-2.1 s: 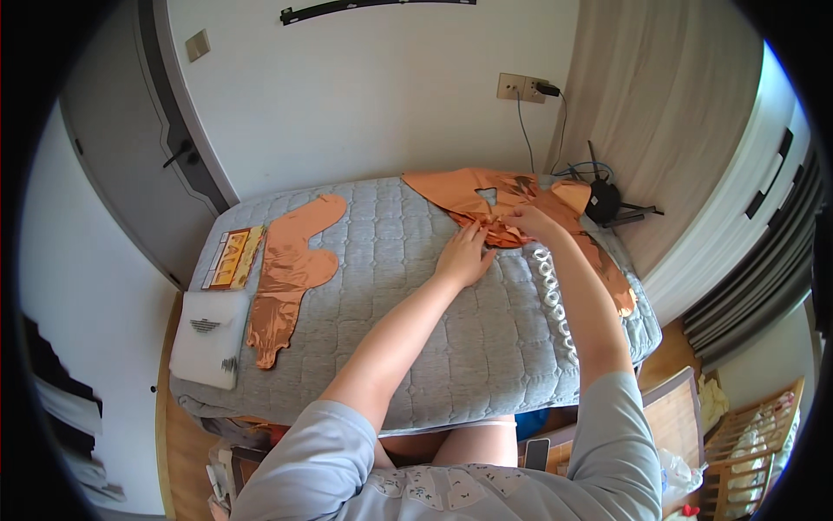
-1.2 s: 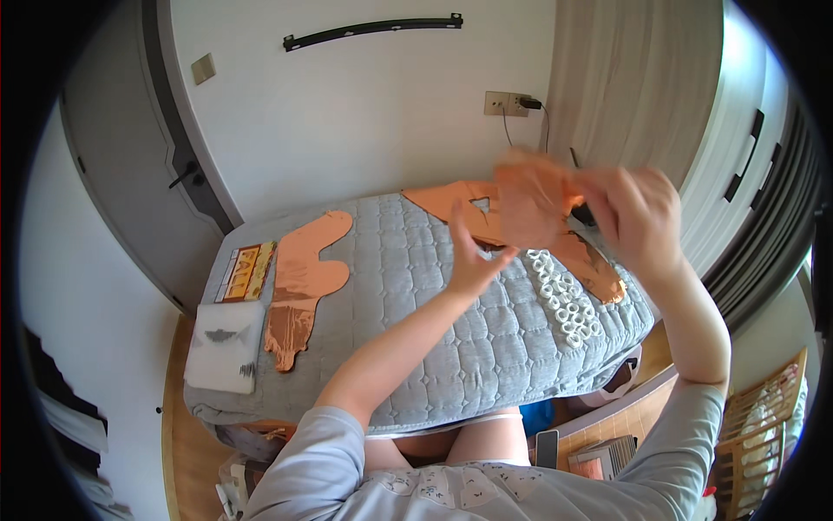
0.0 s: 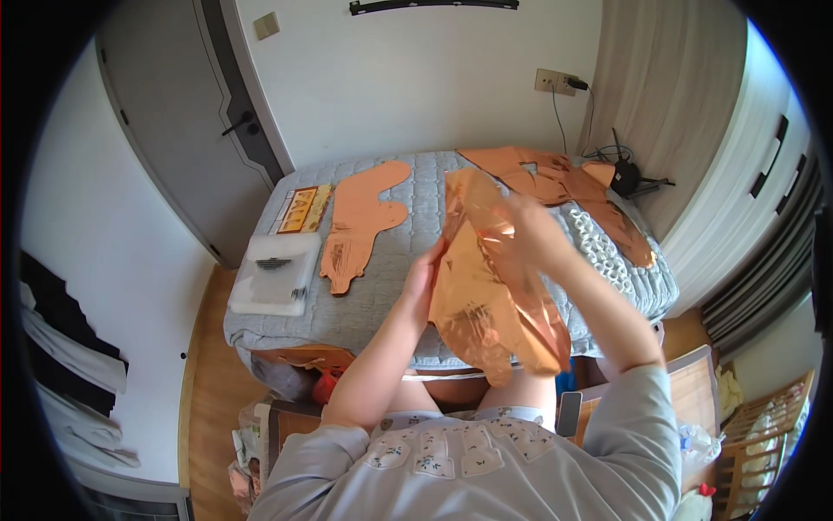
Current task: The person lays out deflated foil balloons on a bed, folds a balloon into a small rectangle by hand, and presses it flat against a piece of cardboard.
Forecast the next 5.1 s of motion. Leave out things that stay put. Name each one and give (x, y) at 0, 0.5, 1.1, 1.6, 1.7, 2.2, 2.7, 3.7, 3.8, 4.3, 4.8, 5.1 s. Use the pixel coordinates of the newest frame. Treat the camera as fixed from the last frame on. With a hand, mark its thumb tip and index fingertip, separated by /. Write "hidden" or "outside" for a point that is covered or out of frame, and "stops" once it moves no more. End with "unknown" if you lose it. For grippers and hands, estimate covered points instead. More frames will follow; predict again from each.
copper foil letter A balloon: (492, 280) (478, 250) (466, 241) (449, 245) (443, 244) (437, 248) (437, 248) (437, 248) (431, 245) (424, 251) (422, 255) (423, 258)
copper foil letter F balloon: (361, 219) (361, 219) (361, 219) (361, 219) (361, 219) (359, 217) (360, 216) (518, 195) (533, 212) (486, 240) stops
left hand: (444, 238)/(466, 236) (487, 339)/(485, 292) (385, 263)/(371, 241) (353, 279)/(342, 262) (347, 283)/(332, 266) (351, 292)/(328, 270) (350, 288)/(328, 270) (372, 291)/(362, 273) (388, 305)/(382, 286) (391, 323)/(387, 304) (384, 319)/(383, 302) (384, 319)/(383, 302)
right hand: (496, 231)/(497, 209) (483, 290)/(493, 259) (488, 281)/(501, 251) (466, 277)/(469, 246) (441, 280)/(439, 253) (345, 291)/(347, 287) (343, 274)/(348, 269) (518, 227)/(507, 218) (514, 268)/(504, 259) (478, 327)/(466, 309) (471, 311)/(477, 277) (469, 312)/(477, 277)

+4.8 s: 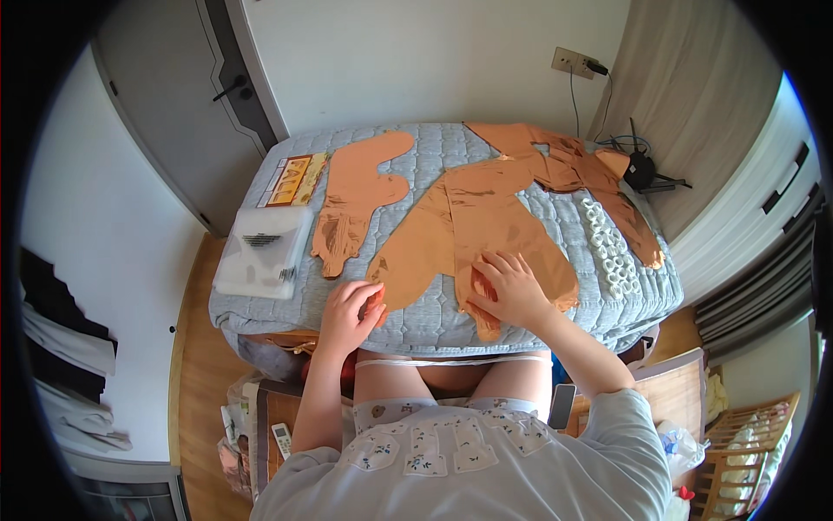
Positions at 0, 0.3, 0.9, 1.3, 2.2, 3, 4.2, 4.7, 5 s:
copper foil letter A balloon: (423, 238) (423, 240) (443, 211) stops
copper foil letter F balloon: (492, 221) (491, 220) (548, 201) stops
copper foil letter L balloon: (622, 211) (622, 211) (622, 211) (620, 209) (619, 201) (619, 200) (640, 204) (684, 118) (726, 148)
left hand: (378, 305)/(378, 287) (378, 304)/(378, 286) (467, 272)/(478, 249) (604, 256)/(610, 248) (631, 243)/(628, 237) (635, 243)/(632, 237) (616, 226)/(613, 220) (618, 215)/(614, 193) (608, 240)/(609, 217)
right hand: (472, 299)/(480, 263) (470, 301)/(480, 263) (652, 267)/(650, 258) (642, 256)/(641, 251) (645, 249)/(642, 246) (644, 249)/(642, 247) (655, 187)/(655, 190) (753, 98)/(749, 93) unknown

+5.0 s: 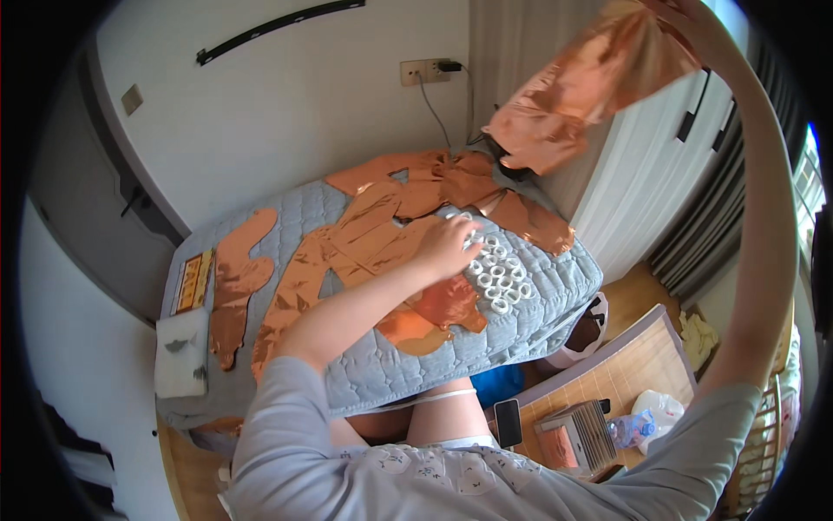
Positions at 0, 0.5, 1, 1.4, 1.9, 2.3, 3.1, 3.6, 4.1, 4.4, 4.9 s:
copper foil letter L balloon: (586, 85) (608, 132) (347, 145) (325, 286) (325, 287) (328, 282) (344, 290) (346, 295) (342, 293) (340, 295) (337, 297)
left hand: (482, 246)/(478, 220) (361, 338)/(350, 325) (346, 339)/(334, 297) (329, 337)/(324, 296) (319, 320)/(306, 280) (326, 320)/(320, 280) (328, 313)/(311, 274) unknown
right hand: (654, 5)/(652, 2) (625, 1)/outside (368, 31)/(364, 15) (359, 357)/(348, 348) (363, 378)/(351, 363) (355, 375)/(342, 361) (385, 279)/(382, 270) (388, 279)/(381, 273) (391, 273)/(382, 270) (388, 276)/(379, 273) (389, 285)/(381, 280)

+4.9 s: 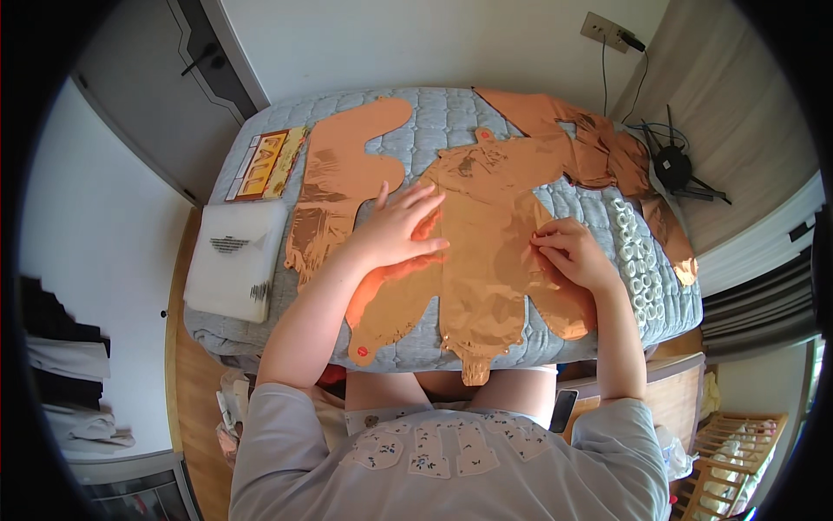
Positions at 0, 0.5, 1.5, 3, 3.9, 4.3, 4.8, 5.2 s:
copper foil letter L balloon: (484, 241) (485, 241) (488, 241) (485, 241) (487, 244) (494, 234) (458, 240) (480, 247)
left hand: (442, 250)/(437, 196) (453, 265)/(460, 210) (450, 242)/(453, 199) (456, 254)/(456, 201) stops
right hand: (547, 251)/(538, 241) (545, 248)/(537, 239) (548, 244)/(539, 234) (550, 247)/(540, 236) (548, 236)/(540, 225) (556, 164)/(573, 147) (529, 154)/(570, 142) (496, 158)/(532, 130)

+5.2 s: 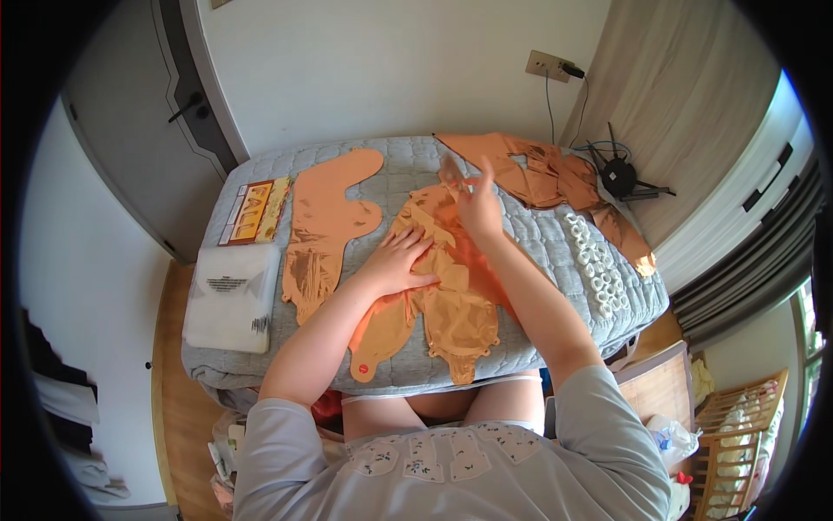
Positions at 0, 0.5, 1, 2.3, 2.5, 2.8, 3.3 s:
right hand: (463, 194)/(491, 166) (507, 236)/(526, 218) (517, 254)/(504, 253) (447, 243)/(450, 220) (443, 237)/(445, 231) (458, 223)/(454, 215) (467, 233)/(475, 208)

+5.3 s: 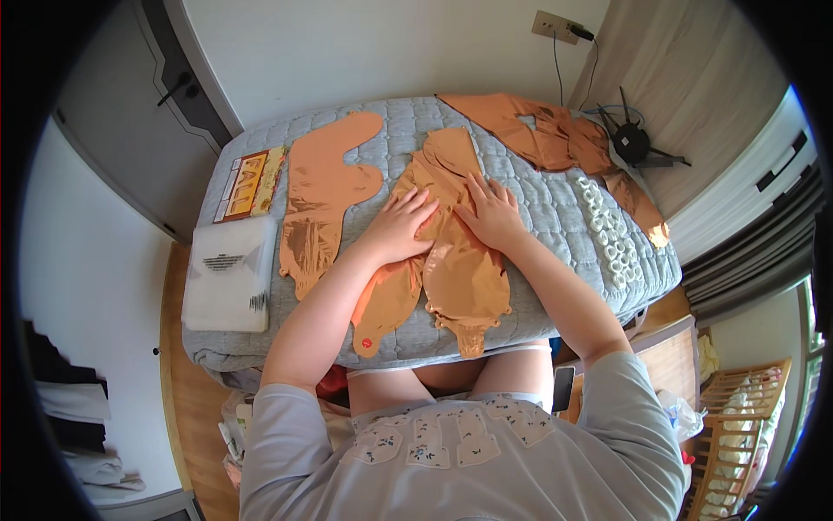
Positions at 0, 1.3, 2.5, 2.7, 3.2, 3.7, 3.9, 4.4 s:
copper foil letter A balloon: (393, 287) (407, 237) (414, 201) (409, 213) (401, 226) (407, 223) (409, 221) (416, 207)
copper foil letter L balloon: (465, 254) (451, 278) (453, 308) (454, 311) (456, 320) (450, 304) (450, 303) (455, 309)
left hand: (432, 244)/(435, 201) (474, 165)/(462, 157) (483, 255)/(484, 253) (485, 276)/(494, 264) (486, 285)/(499, 272) (400, 296)/(424, 275) (408, 288)/(427, 274) (458, 265)/(479, 259)
right hand: (458, 210)/(473, 175) (446, 208)/(468, 177) (446, 211)/(462, 173) (441, 205)/(464, 170) stops

